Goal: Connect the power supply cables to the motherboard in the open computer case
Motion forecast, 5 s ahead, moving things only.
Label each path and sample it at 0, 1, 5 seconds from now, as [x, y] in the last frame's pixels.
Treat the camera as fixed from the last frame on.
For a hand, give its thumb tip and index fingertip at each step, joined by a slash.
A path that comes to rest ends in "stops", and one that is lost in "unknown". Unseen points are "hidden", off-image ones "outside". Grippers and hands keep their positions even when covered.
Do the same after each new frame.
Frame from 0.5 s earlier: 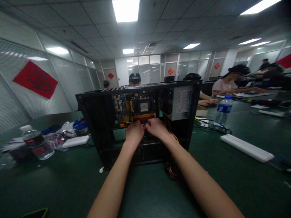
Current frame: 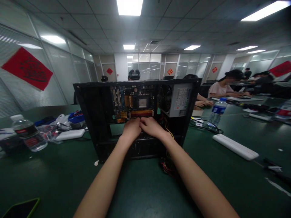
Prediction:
open black computer case: [139, 118] [140, 119] [29, 132]
multicolored power supply cable bundle: [167, 148] [44, 144] [44, 144]
left hand: [136, 124]/[139, 123] [171, 148]/[166, 149] unknown
right hand: [139, 123]/[139, 126] [201, 84]/[197, 94] [101, 120]/[94, 126]

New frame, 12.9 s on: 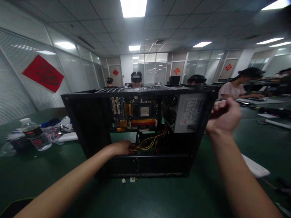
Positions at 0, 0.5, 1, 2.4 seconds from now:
multicolored power supply cable bundle: [145, 145] [148, 142] [149, 139] [138, 125]
left hand: [134, 156]/[135, 154] [129, 150]/[132, 147] [92, 144]/[86, 132] [128, 128]/[131, 127]

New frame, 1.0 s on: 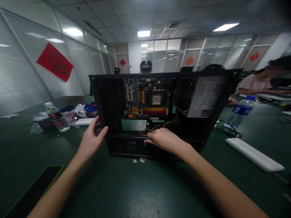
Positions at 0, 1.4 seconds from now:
multicolored power supply cable bundle: [159, 126] [148, 113]
left hand: [108, 126]/[101, 115] [139, 115]/[142, 114]

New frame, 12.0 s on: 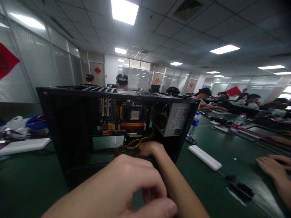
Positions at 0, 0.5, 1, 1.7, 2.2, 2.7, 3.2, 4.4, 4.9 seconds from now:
multicolored power supply cable bundle: [133, 145] [134, 144] [114, 153] [134, 152] [141, 149] [136, 146] [130, 142] [134, 149] [133, 148]
left hand: [164, 210]/[154, 216] [137, 152]/[136, 144] [111, 156]/[117, 151] [131, 138]/[128, 141] [138, 144]/[138, 131] [133, 138]/[134, 128] [130, 130]/[126, 120] [132, 148]/[132, 148] [128, 140]/[129, 143]
right hand: [139, 157]/[142, 156] [132, 126]/[127, 127] [127, 139]/[127, 144] [134, 140]/[131, 141] [131, 130]/[127, 128] [135, 126]/[135, 122] [133, 123]/[134, 120] [137, 136]/[138, 139] [135, 135]/[137, 141]

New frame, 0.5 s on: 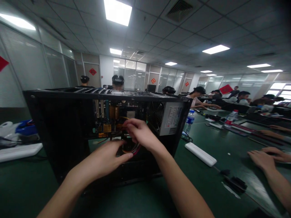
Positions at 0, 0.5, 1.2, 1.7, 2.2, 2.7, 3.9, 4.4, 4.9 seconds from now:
multicolored power supply cable bundle: [130, 145] [109, 156] [129, 153] [136, 150] [131, 147] [125, 143] [130, 150] stops
left hand: [133, 153]/[131, 145] [104, 159]/[111, 153] [126, 139]/[123, 143] [132, 145]/[133, 131] [128, 139]/[128, 129] [124, 132]/[120, 121] [128, 150]/[128, 150] [123, 141]/[125, 145] [124, 139]/[124, 142]
right hand: [126, 127]/[122, 129] [121, 141]/[122, 146] [130, 141]/[126, 142] [125, 131]/[122, 129] [130, 127]/[129, 123] [127, 124]/[129, 121] [133, 137]/[134, 140] stops

